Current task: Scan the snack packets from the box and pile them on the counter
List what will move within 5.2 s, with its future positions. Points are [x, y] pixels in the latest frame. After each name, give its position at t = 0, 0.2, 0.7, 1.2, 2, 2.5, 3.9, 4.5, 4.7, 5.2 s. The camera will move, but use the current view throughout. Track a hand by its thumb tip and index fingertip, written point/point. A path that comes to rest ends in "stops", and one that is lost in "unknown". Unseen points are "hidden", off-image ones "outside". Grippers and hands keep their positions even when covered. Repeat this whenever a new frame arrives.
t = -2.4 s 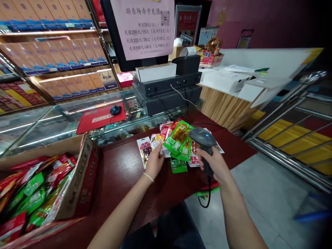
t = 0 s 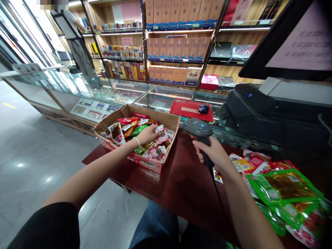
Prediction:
black handheld barcode scanner: [201, 136] [220, 140] [255, 155] [247, 155] [247, 156] [223, 161] outside outside outside [259, 161]
small pink and white snack packet: [160, 131] [173, 126] [206, 139] [191, 148] [196, 146] [187, 140] [331, 210] outside outside outside
left hand: [161, 133]/[158, 134] [172, 121]/[171, 126] [204, 141]/[204, 140] [194, 146]/[196, 146] [198, 146]/[194, 144] [189, 142]/[187, 139] outside outside outside [180, 124]/[181, 121]
right hand: [193, 141]/[193, 138] [211, 145]/[208, 142] [246, 156]/[242, 155] [238, 157]/[239, 161] [238, 156]/[242, 161] [219, 167]/[218, 161] outside outside outside [244, 164]/[242, 168]

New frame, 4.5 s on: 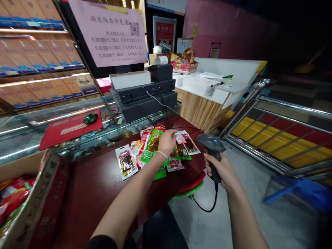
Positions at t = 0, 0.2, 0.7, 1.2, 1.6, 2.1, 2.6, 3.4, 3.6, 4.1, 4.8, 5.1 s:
black handheld barcode scanner: [213, 151] [193, 148] [90, 164] [11, 183] [20, 175] [68, 153] [128, 140] [126, 144] [126, 145] [126, 145] [125, 145] [121, 155]
green snack packet: hidden hidden hidden outside outside outside [92, 159] [88, 166] [85, 182] [90, 181] [89, 173] [83, 171]
left hand: [177, 137]/[180, 133] [158, 137]/[160, 131] outside outside outside outside [74, 165]/[72, 161] [79, 170]/[79, 164] [83, 169]/[91, 167] [84, 173]/[99, 162] [87, 169]/[91, 164] [82, 168]/[88, 161]
right hand: [204, 153]/[210, 157] [184, 153]/[191, 156] [76, 180]/[90, 177] outside/[14, 191] outside/[22, 182] [53, 166]/[67, 158] [122, 145]/[126, 143] [120, 149]/[128, 153] [120, 150]/[127, 152] [121, 151]/[127, 152] [119, 151]/[127, 152] [115, 164]/[121, 158]

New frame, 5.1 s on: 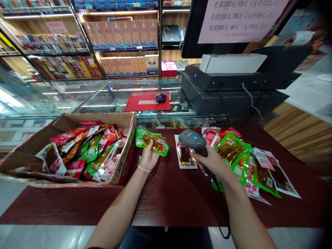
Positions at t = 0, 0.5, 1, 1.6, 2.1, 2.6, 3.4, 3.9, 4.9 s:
black handheld barcode scanner: [196, 146] [189, 151] [187, 152] [236, 148] outside outside outside [201, 146] [182, 148]
green snack packet: [153, 142] [152, 141] [152, 141] [166, 141] [235, 150] [241, 153] stops
left hand: [153, 139]/[157, 135] [152, 138]/[155, 136] [152, 138]/[156, 136] [173, 145]/[172, 140] [235, 155]/[239, 148] [249, 178]/[242, 148] [249, 160]/[247, 145] [105, 138]/[108, 132] [60, 122]/[64, 119]
right hand: [190, 153]/[192, 148] [186, 161]/[185, 154] [185, 162]/[185, 155] [226, 154]/[229, 148] outside outside outside [186, 157]/[192, 156] [169, 157]/[175, 156]

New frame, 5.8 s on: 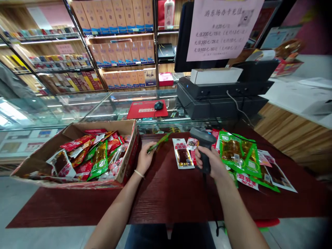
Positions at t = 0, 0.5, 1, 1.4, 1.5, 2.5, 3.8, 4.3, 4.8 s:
black handheld barcode scanner: [204, 144] [198, 147] [188, 150] [193, 151] [198, 153] outside [213, 146] [139, 136] [132, 133]
green snack packet: [159, 142] [165, 149] [167, 141] [167, 141] [168, 142] [282, 173] [286, 176] stops
red snack packet: hidden hidden hidden hidden hidden hidden hidden [74, 142] [84, 139]
left hand: [155, 149]/[157, 144] [164, 157]/[156, 148] [161, 152]/[157, 144] [162, 151]/[157, 144] [163, 152]/[158, 145] [287, 189]/[286, 180] [156, 142]/[159, 135] [68, 140]/[69, 136] [85, 146]/[81, 143]
right hand: [199, 146]/[200, 151] [193, 151]/[194, 153] [182, 157]/[186, 153] [188, 160]/[192, 153] [194, 162]/[197, 154] outside [200, 155]/[207, 161] [128, 146]/[140, 146] [124, 142]/[134, 143]

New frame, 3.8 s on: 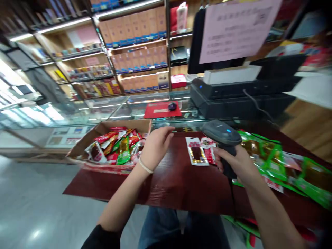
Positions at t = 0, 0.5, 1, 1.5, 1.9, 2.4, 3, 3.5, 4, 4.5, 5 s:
black handheld barcode scanner: [224, 140] [158, 131] [151, 129] [174, 126] [213, 133] [213, 139] [206, 143] [202, 144] [264, 152] outside outside
red snack packet: hidden [105, 136] [111, 134] [130, 122] [171, 131] [174, 141] [175, 139] [175, 138] [206, 139] [305, 165] [302, 168]
left hand: [172, 135]/[175, 130] [101, 134]/[101, 131] [111, 140]/[108, 138] [131, 122]/[133, 122] [172, 133]/[173, 127] [175, 143]/[175, 139] [173, 145]/[171, 140] [171, 142]/[171, 137] [202, 141]/[200, 139] [294, 162]/[292, 160] [292, 169]/[282, 166]
right hand: [212, 147]/[219, 154] [149, 138]/[158, 140] [145, 135]/[152, 137] [166, 133]/[173, 136] [205, 138]/[208, 140] [207, 143]/[211, 148] [201, 148]/[203, 147] [197, 151]/[200, 149] [252, 156]/[257, 158] outside outside

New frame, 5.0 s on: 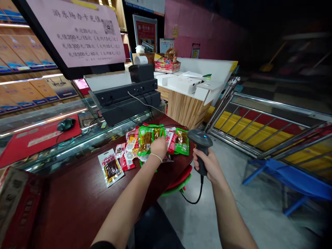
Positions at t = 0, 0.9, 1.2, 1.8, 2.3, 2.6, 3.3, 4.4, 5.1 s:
black handheld barcode scanner: [201, 145] [106, 155] [14, 190] [11, 198] [55, 172] [93, 151] [107, 155] [104, 161] [149, 146]
green snack packet: outside outside outside outside outside outside [59, 183] [81, 175] [123, 144]
left hand: [168, 143]/[165, 142] outside outside outside outside outside/[15, 177] [52, 185]/[72, 174] [79, 179]/[80, 172] [118, 144]/[116, 140]
right hand: [194, 149]/[198, 151] [94, 169]/[108, 168] outside/[24, 198] outside/[22, 207] [37, 192]/[59, 179] [85, 162]/[96, 160] [101, 163]/[110, 163] [98, 173]/[107, 166] [141, 151]/[149, 151]

